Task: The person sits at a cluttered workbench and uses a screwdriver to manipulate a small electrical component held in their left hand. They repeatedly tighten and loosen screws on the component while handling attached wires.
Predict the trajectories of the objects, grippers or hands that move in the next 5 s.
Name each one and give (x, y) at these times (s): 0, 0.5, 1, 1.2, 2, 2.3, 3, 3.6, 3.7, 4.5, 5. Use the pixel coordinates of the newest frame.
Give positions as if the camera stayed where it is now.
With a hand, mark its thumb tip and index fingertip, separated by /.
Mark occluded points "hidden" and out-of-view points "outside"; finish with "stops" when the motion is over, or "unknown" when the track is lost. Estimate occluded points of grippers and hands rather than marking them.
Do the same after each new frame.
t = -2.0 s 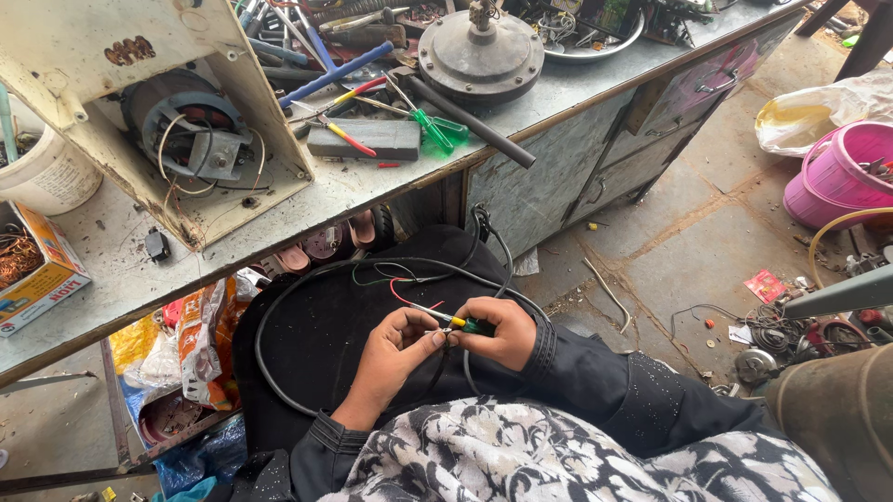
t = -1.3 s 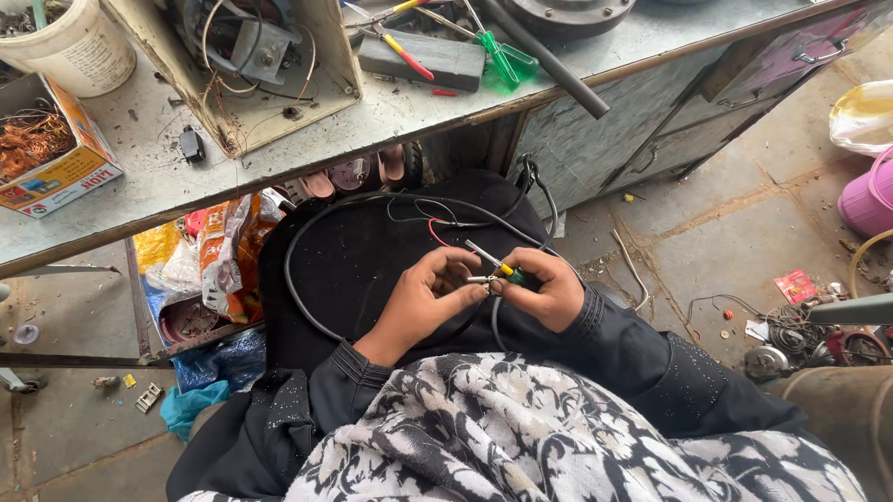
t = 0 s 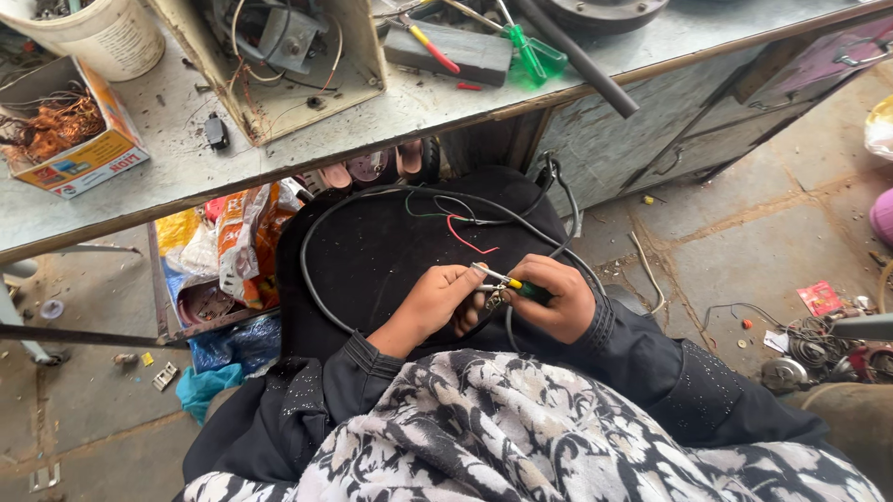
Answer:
green and yellow screwdriver: (512, 283) (504, 295) (508, 278) (515, 275) (512, 269) (524, 280) (541, 289) (544, 289) stops
small metal electrical component: (493, 296) (482, 301) (491, 287) (491, 291) (495, 281) (510, 284) (489, 277) (493, 276) (493, 277) (500, 283) (500, 286)
left hand: (481, 266)/(484, 297) (483, 272)/(475, 304) (476, 274)/(485, 280) (358, 219)/(361, 206) (455, 234)/(457, 211) (500, 286)/(506, 275) (478, 266)/(485, 261) (480, 270)/(487, 263) (481, 271)/(488, 263) (492, 278)/(495, 269) (490, 277)/(497, 268)
right hand: (509, 299)/(510, 286) (508, 307)/(500, 289) (513, 296)/(506, 279) (513, 288)/(510, 277) (510, 285)/(510, 273) (517, 295)/(518, 282) (562, 300)/(540, 286) (565, 299)/(543, 289) (566, 298)/(542, 290) (564, 311)/(548, 284) (567, 302)/(545, 296)

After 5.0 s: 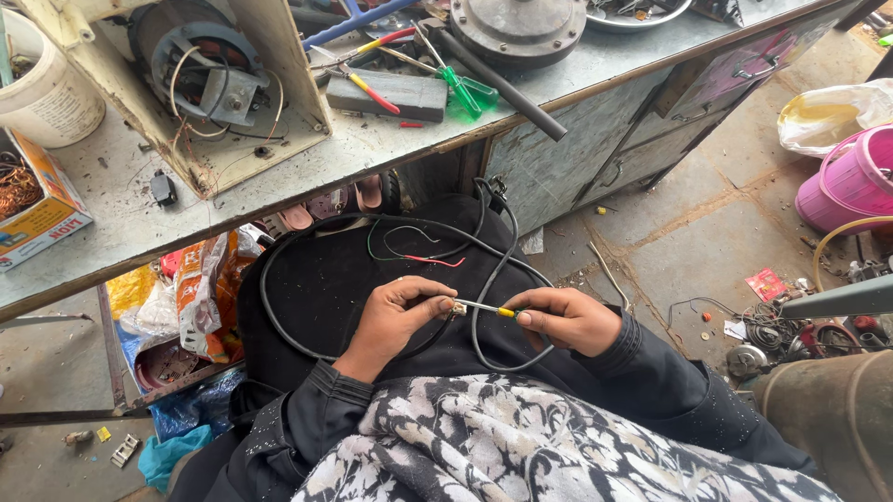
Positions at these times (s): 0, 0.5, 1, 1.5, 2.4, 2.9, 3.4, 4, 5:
green and yellow screwdriver: (504, 312) (501, 307) (509, 294) (490, 320) (520, 288) (474, 348) (468, 351) (500, 351) (499, 370)
small metal electrical component: (458, 308) (454, 317) (472, 323) (477, 330) (499, 299) (453, 345) (446, 362) (449, 362) (447, 374)
left hand: (447, 301)/(452, 292) (443, 297)/(451, 294) (460, 316)/(468, 302) (467, 323)/(469, 308) (343, 391)/(341, 397) (433, 375)/(442, 352) (443, 377)/(438, 370) (432, 369)/(433, 355) (436, 385)/(433, 376)
right hand: (522, 316)/(503, 313) (524, 329)/(503, 300) (513, 311)/(505, 298) (485, 336)/(484, 316) (509, 305)/(506, 292) (477, 365)/(462, 345) (468, 369)/(448, 344) (523, 373)/(488, 341) (521, 377)/(488, 365)

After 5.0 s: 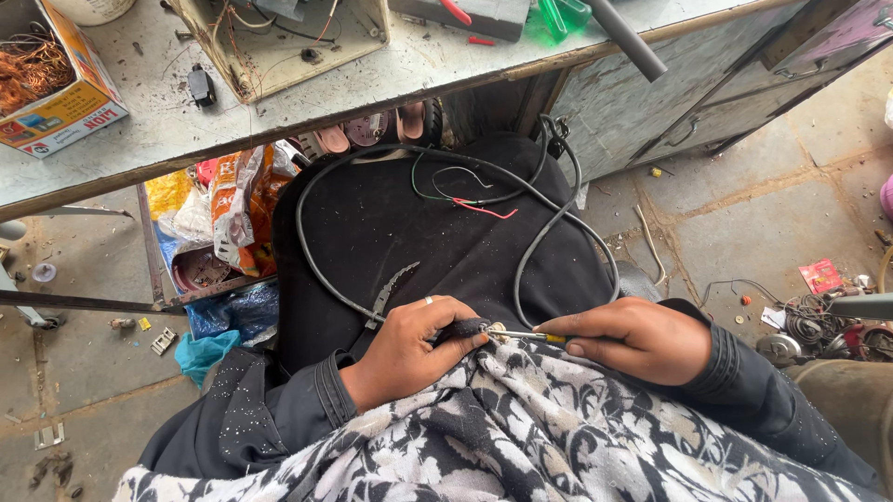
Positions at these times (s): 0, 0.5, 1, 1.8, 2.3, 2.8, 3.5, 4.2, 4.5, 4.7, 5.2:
green and yellow screwdriver: (550, 336) (539, 335) (552, 341) (542, 314) (548, 331) (549, 331) (550, 338) (551, 335) stops
right hand: (574, 348)/(538, 329) (571, 361)/(534, 324) (572, 358)/(545, 334) (563, 332)/(541, 307) (568, 345)/(541, 324) (571, 346)/(544, 325) (574, 348)/(550, 331) (573, 347)/(547, 330) (571, 350)/(547, 330) (566, 353)/(539, 327) (569, 349)/(542, 323)

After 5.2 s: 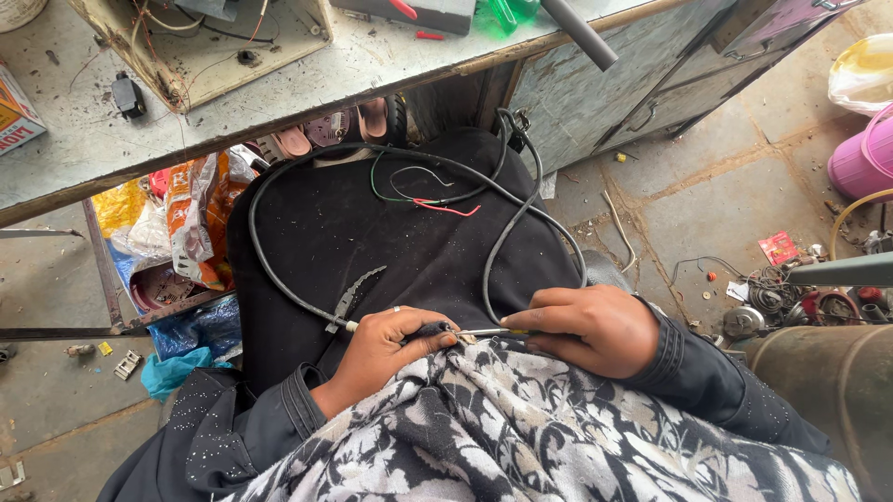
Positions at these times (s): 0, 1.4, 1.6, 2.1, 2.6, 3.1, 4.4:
green and yellow screwdriver: (518, 332) (516, 338) (515, 338) (510, 337) (514, 336) (509, 328) (475, 302)
small metal electrical component: (466, 337) (465, 342) (465, 342) (464, 343) (466, 342) (465, 338) (448, 315)
left hand: (450, 342)/(455, 332) (451, 350)/(453, 338) (451, 350)/(453, 338) (451, 349)/(451, 339) (454, 343)/(452, 341) (451, 336)/(453, 333) (437, 322)/(443, 287)
right hand: (536, 349)/(507, 325) (538, 351)/(515, 335) (538, 352)/(514, 333) (530, 356)/(504, 328) (537, 352)/(504, 324) (532, 345)/(504, 318) (460, 325)/(458, 304)

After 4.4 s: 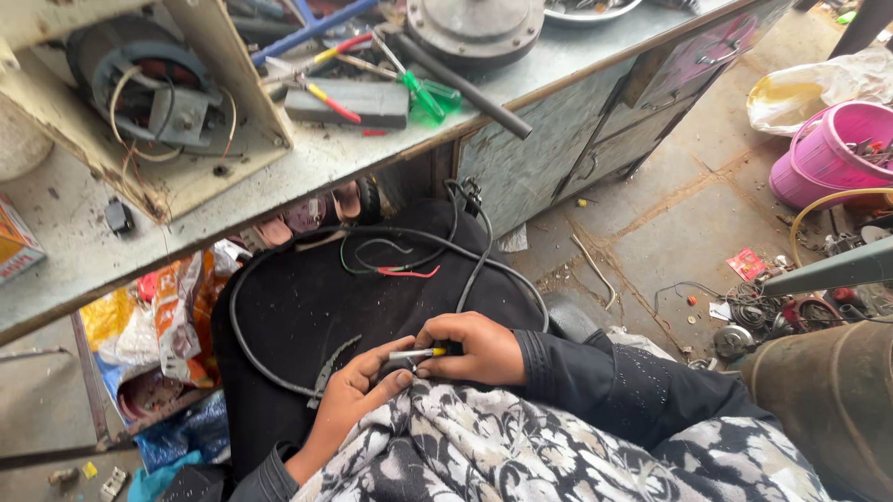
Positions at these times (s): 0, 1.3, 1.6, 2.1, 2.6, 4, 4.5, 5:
green and yellow screwdriver: (437, 351) (452, 295) (444, 302) stops
small metal electrical component: (416, 368) (431, 316) (423, 324) (425, 325) (425, 325) (424, 323) stops
left hand: (406, 376)/(411, 343) (423, 314)/(423, 300) (412, 317)/(415, 309) (415, 316)/(415, 309) (415, 314)/(415, 309) (413, 311)/(416, 307) (411, 307)/(416, 306) (408, 305)/(415, 306)
right hand: (426, 375)/(422, 356) (434, 310)/(431, 301) (428, 317)/(428, 307) stops

